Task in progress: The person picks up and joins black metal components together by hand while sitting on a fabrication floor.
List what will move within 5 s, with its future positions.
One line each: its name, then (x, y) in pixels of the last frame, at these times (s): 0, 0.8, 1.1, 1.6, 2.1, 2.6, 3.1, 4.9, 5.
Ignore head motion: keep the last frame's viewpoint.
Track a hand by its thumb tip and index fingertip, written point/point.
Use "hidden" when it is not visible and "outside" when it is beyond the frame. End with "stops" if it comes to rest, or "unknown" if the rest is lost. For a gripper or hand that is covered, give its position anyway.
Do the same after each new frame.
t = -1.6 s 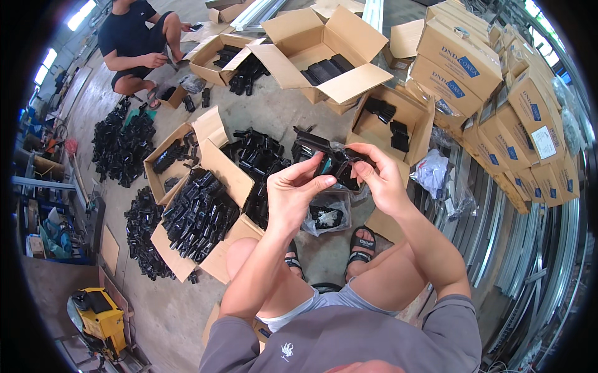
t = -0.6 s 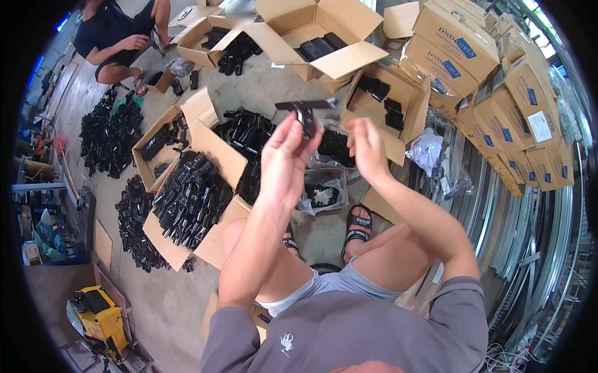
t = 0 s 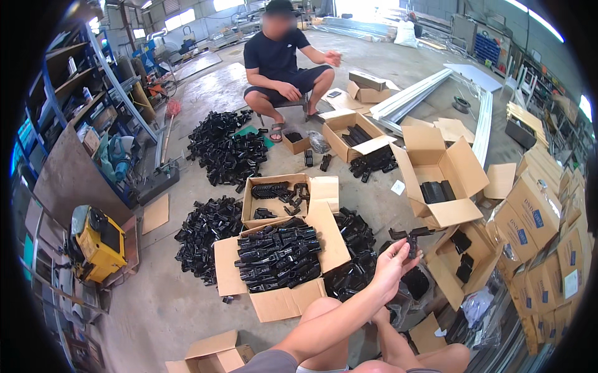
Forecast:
black metal pipe joint assembly: (411, 240) (413, 238) (412, 240) (419, 251) (429, 252) (432, 251) (431, 252) (426, 249) (427, 249)
left hand: (406, 244)/(409, 240) (408, 243)/(408, 238) (408, 247)/(410, 242) (416, 264)/(413, 254) (427, 264)/(423, 254) (429, 263)/(425, 253) (428, 265)/(424, 255) (419, 259)/(416, 251) (418, 259)/(416, 250)
right hand: (366, 310)/(373, 306) (381, 299)/(381, 299) (437, 249)/(438, 241) (425, 259)/(428, 256) (437, 261)/(437, 255) (438, 258)/(439, 254) (438, 259)/(438, 257) (427, 261)/(435, 261) (427, 262)/(436, 261)

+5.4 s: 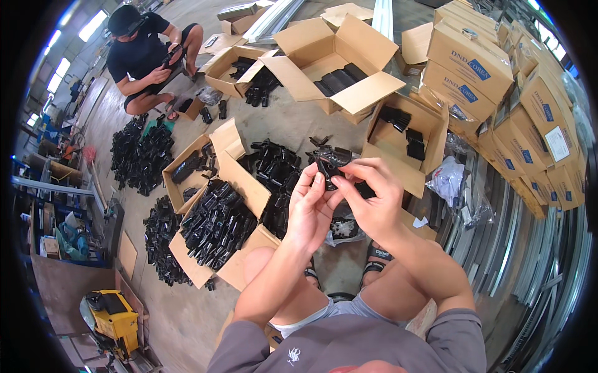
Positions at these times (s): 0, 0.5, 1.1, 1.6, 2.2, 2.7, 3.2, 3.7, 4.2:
black metal pipe joint assembly: (331, 164) (326, 160) (340, 189) (331, 189) (335, 202) (339, 187) (334, 192) (322, 190) (341, 199)
long black metal clamp plate: hidden hidden hidden hidden (415, 144) (401, 138) (346, 188) (328, 186) (344, 197)
left hand: (319, 175)/(325, 163) (327, 181)/(314, 166) (350, 220)/(350, 191) (341, 214)/(339, 198) (344, 217)/(339, 209) (342, 200)/(342, 185) (336, 196)/(341, 194) (316, 185)/(332, 179) (330, 200)/(330, 170)
right hand: (340, 179)/(345, 168) (348, 172)/(352, 151) (364, 186)/(364, 177) (366, 187)/(364, 171) (414, 153)/(416, 153) (414, 138)/(415, 138) (385, 198)/(378, 191) (365, 211)/(359, 189) (358, 213)/(358, 191)

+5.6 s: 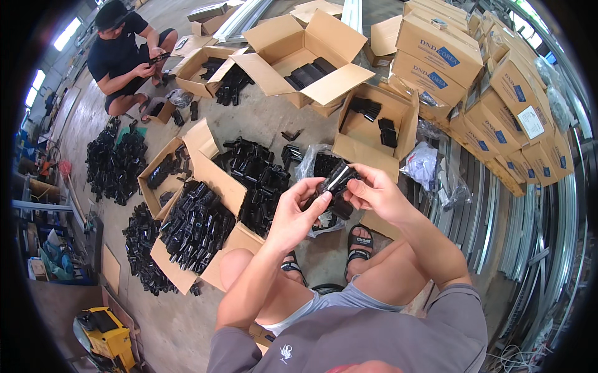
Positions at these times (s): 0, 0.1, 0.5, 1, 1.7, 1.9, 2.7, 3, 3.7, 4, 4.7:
black metal pipe joint assembly: (335, 191) (334, 191) (332, 196) (327, 199) (308, 185) (290, 173) (282, 173) (289, 170) (313, 191) (313, 193) (318, 189)
long black metal clamp plate: (335, 180) (334, 180) (333, 188) (328, 194) (308, 178) (290, 167) (283, 169) (288, 167) (313, 187) (313, 190) (319, 185)
left hand: (329, 197)/(329, 185) (327, 197)/(326, 183) (332, 203)/(327, 186) (334, 206)/(326, 181) (304, 193)/(292, 172) (290, 178)/(277, 160) (287, 181)/(272, 163) (293, 177)/(278, 161) (319, 198)/(308, 178) (322, 200)/(310, 180) (320, 198)/(312, 174)
right hand: (349, 180)/(338, 177) (349, 180)/(338, 177) (344, 186)/(335, 182) (346, 195)/(336, 176) (342, 164)/(336, 164) (351, 181)/(354, 179) (324, 181)/(329, 176) (331, 177)/(334, 173) (331, 178)/(327, 170) (330, 187)/(328, 178) (331, 191)/(328, 164)

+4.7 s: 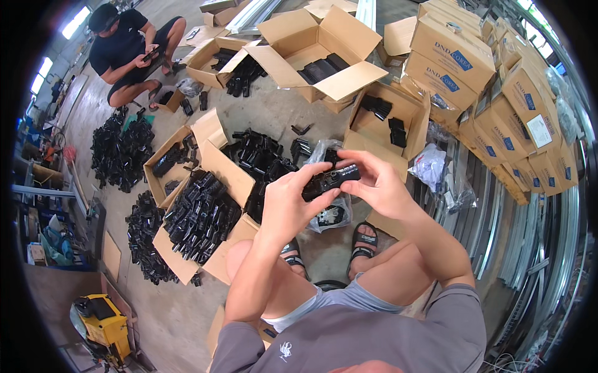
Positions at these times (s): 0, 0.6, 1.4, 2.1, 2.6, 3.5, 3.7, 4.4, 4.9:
black metal pipe joint assembly: (331, 183) (334, 181) (342, 190) (287, 166) (274, 159) (322, 164) (329, 164) stops
long black metal clamp plate: (332, 179) (333, 176) (340, 177) (283, 155) (267, 152) (315, 157) (322, 157) stops
left hand: (332, 192)/(325, 168) (332, 184)/(332, 166) (344, 187)/(339, 167) (270, 152)/(286, 150) (255, 152)/(263, 140) (314, 170)/(304, 150) (322, 171)/(310, 152) stops
right hand: (343, 186)/(342, 159) (354, 176)/(352, 159) (355, 164)/(355, 158) (337, 203)/(337, 200) (328, 213)/(328, 211) (333, 168)/(329, 159) (340, 165)/(335, 158) (341, 160)/(338, 163) (340, 164)/(339, 163)

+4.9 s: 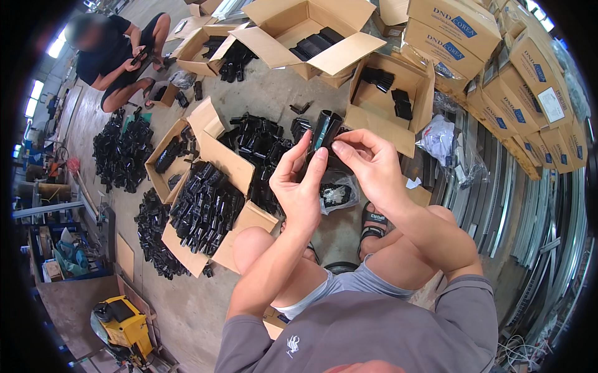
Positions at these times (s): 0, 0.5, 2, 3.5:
black metal pipe joint assembly: (326, 140) (327, 140) (355, 167) (356, 156)
long black metal clamp plate: (319, 136) (320, 137) (353, 165) (355, 155)
right hand: (337, 144)/(336, 144) (336, 144)/(335, 140) (379, 113)/(368, 133) (363, 118)/(370, 128)

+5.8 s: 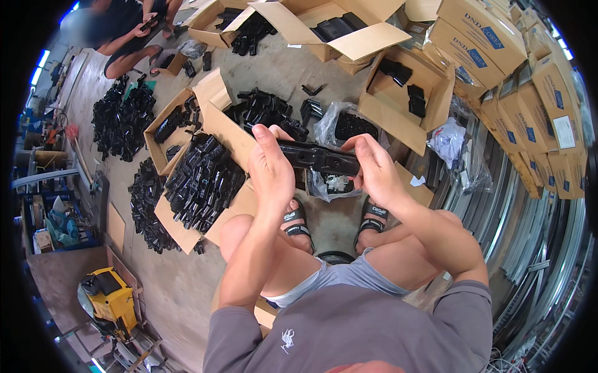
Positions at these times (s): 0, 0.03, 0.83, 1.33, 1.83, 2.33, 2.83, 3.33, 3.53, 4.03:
black metal pipe joint assembly: (318, 159) (317, 160) (280, 140) (284, 138) (295, 139) (321, 157) (326, 160) (330, 159) (332, 162) (331, 156)
long black metal clamp plate: (318, 157) (317, 157) (280, 137) (284, 135) (294, 136) (319, 153) (324, 157) hidden hidden hidden
left hand: (256, 124)/(289, 151) (254, 124)/(288, 150) (213, 111)/(255, 135) (223, 106)/(261, 132) (241, 98)/(269, 124) (289, 111)/(306, 137) (306, 115)/(314, 145) (316, 119)/(316, 148) (321, 122)/(318, 151) (328, 127)/(322, 138)
right hand: (360, 138)/(348, 152) (362, 136)/(350, 151) (363, 147)/(361, 143) (365, 145)/(363, 142) (345, 125)/(343, 116) (332, 171)/(336, 157) (336, 170)/(341, 159) (334, 171)/(340, 165) (332, 171)/(340, 151) (331, 167)/(335, 150)

